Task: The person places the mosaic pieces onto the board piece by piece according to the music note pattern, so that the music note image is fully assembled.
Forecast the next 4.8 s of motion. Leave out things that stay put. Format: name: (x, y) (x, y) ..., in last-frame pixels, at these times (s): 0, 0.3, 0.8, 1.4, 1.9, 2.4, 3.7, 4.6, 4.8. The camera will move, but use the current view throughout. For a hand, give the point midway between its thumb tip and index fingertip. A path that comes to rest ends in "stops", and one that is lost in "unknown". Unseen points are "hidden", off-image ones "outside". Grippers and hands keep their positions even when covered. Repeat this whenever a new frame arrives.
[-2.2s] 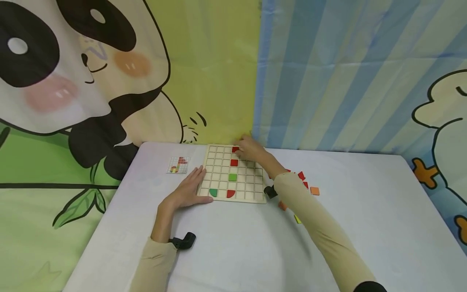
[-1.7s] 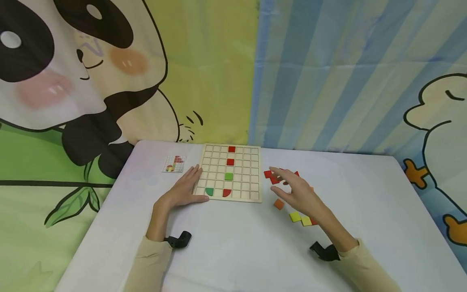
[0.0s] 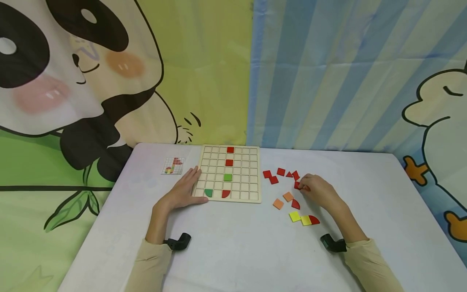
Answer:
red square tile: (298, 185) (297, 185) (256, 169) (237, 158) stops
right hand: (298, 193) (297, 193) (257, 173) (236, 160) (236, 160) (235, 158) (288, 189) (275, 186) (271, 187)

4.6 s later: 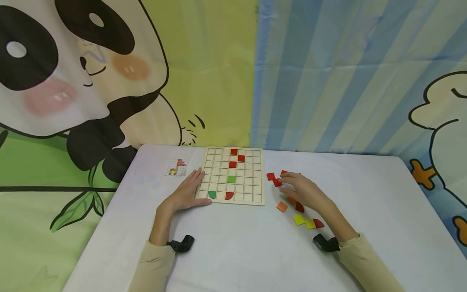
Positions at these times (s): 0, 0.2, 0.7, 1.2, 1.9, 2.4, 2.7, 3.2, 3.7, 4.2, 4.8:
red square tile: (277, 182) (276, 183) (279, 185) (282, 187) (249, 165) stops
right hand: (279, 188) (275, 189) (279, 194) (282, 193) (248, 168) (248, 170) (247, 171) (269, 175) (286, 172) (297, 175) (304, 175)

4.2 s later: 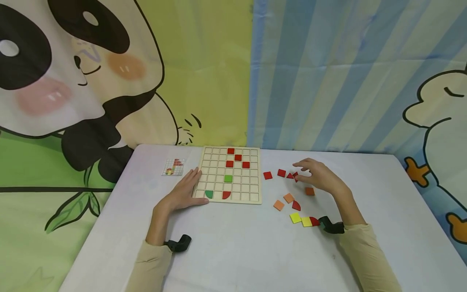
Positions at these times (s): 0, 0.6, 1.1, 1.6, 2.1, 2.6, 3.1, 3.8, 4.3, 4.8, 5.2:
red quarter-circle tile: (296, 206) (296, 206) (296, 206) (296, 206) (294, 206) (294, 203) (291, 196) (290, 194) (286, 186) (281, 180) (276, 183)
orange square tile: (288, 198) (288, 198) (288, 198) (288, 198) (287, 196) (287, 195) (286, 193) (283, 190) stops
right hand: (294, 174) (301, 174) (298, 193) (297, 210) (293, 210) (295, 206) (289, 203) (287, 201) (281, 191) (276, 185) (272, 188)

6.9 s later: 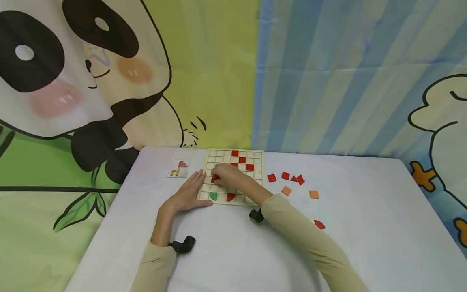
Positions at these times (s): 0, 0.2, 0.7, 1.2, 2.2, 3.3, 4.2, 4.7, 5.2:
red triangle tile: (301, 181) (301, 181) (301, 181) (301, 181) (301, 180) (301, 181) (281, 169) (247, 150) (245, 151)
right hand: (211, 183) (212, 184) (213, 184) (261, 193) (299, 181) (298, 188) (276, 172) (241, 154) (239, 154)

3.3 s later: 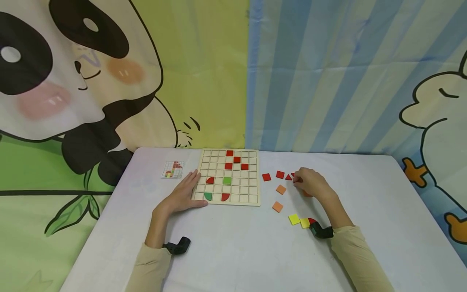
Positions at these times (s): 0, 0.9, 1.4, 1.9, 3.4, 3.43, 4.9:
red triangle tile: (295, 179) (275, 168) (242, 150) (239, 150) (245, 158) stops
right hand: (293, 186) (270, 171) (235, 153) (233, 153) (241, 160) (240, 160) (271, 167)

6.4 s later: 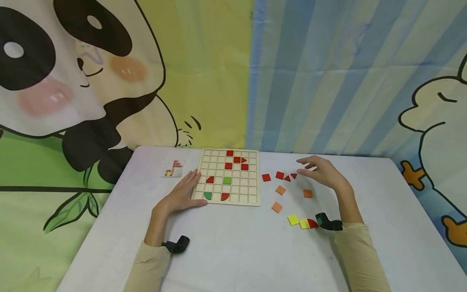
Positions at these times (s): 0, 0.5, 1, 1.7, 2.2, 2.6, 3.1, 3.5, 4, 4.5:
yellow square tile: (293, 220) (293, 220) (293, 220) (293, 220) (293, 219) (292, 222) (289, 219) (287, 214) (266, 214) (218, 188)
right hand: (297, 167) (281, 196) (289, 222) (291, 225) (291, 224) (293, 227) (288, 224) (284, 219) (263, 218) (217, 192)

